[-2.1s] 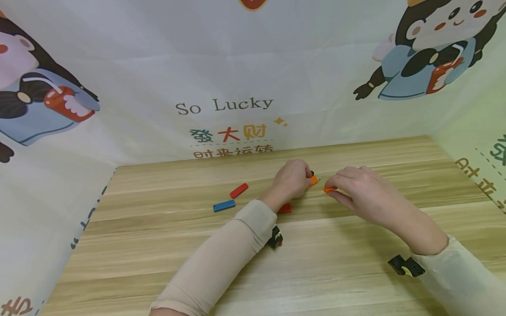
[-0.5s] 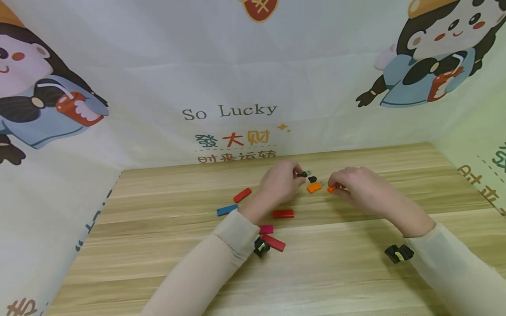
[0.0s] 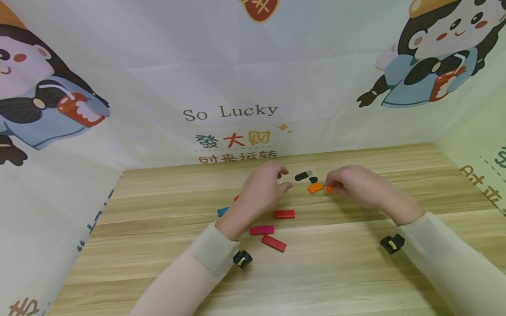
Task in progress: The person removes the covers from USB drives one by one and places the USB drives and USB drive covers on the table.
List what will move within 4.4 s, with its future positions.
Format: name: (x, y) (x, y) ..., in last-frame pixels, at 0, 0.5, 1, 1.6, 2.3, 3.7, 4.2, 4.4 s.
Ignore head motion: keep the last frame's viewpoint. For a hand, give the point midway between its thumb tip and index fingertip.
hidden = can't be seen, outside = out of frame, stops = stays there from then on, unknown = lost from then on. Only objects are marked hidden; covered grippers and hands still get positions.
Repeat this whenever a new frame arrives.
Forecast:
left hand: (282, 177) (269, 183) (251, 190) (244, 195) (242, 194) (237, 186) (237, 194) (238, 195)
right hand: (319, 189) (316, 189) (315, 189) (316, 187) (315, 186) (299, 189) (294, 195) (293, 196)

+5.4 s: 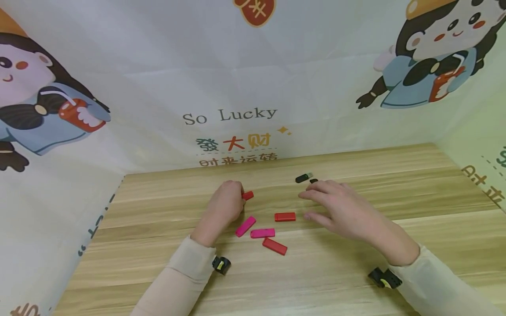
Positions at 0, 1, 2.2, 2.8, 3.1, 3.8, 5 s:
red USB drive: (245, 197) (248, 195) (270, 201) (279, 206) (283, 208) (284, 210) (286, 212)
red USB cover: (251, 194) (254, 192) (277, 199) (287, 204) (291, 206) (292, 209) (291, 211)
left hand: (238, 195) (241, 195) (263, 200) (271, 204) (273, 206) (274, 208) (279, 209)
right hand: (293, 202) (290, 198) (282, 197) (279, 202) (280, 204) (281, 209) (282, 211)

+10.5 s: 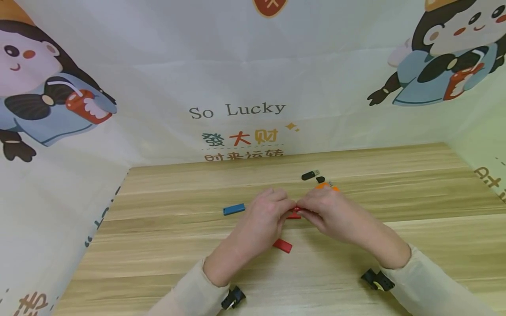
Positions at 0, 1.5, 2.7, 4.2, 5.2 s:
red USB drive: (293, 209) (293, 208) (290, 207) (288, 199) (315, 193)
red USB cover: (298, 209) (300, 208) (304, 207) (324, 199) (346, 195)
left hand: (287, 205) (285, 204) (282, 205) (281, 198) (304, 190)
right hand: (287, 208) (287, 207) (291, 207) (310, 200) (332, 197)

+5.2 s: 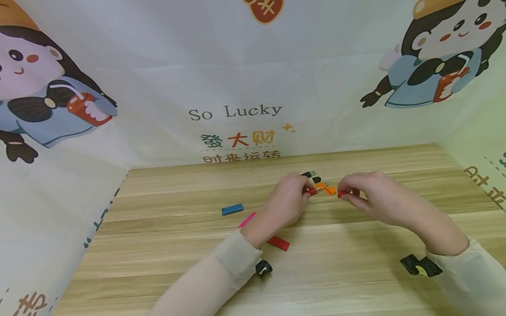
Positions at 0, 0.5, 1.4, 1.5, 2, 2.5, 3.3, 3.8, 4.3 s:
red USB drive: (311, 192) (324, 192) (335, 196) (337, 197) (337, 198) stops
left hand: (301, 189) (311, 189) (322, 194) (323, 195) (323, 194) (316, 188) (288, 184) (274, 185) (267, 187)

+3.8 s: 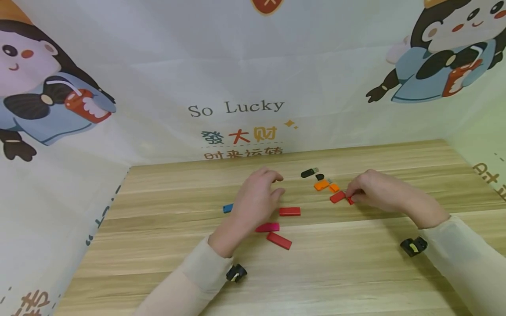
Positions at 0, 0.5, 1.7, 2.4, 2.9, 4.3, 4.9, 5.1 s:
red USB drive with cover: (289, 212) (289, 212) (289, 212) (289, 212) (289, 212) (291, 211) (288, 196) (286, 192)
left hand: (276, 183) (269, 185) (266, 188) (274, 197) (280, 206) (278, 208) (276, 192) (276, 188)
right hand: (337, 199) (337, 198) (322, 193) (311, 195) (306, 197) (302, 197) (293, 191) (289, 189)

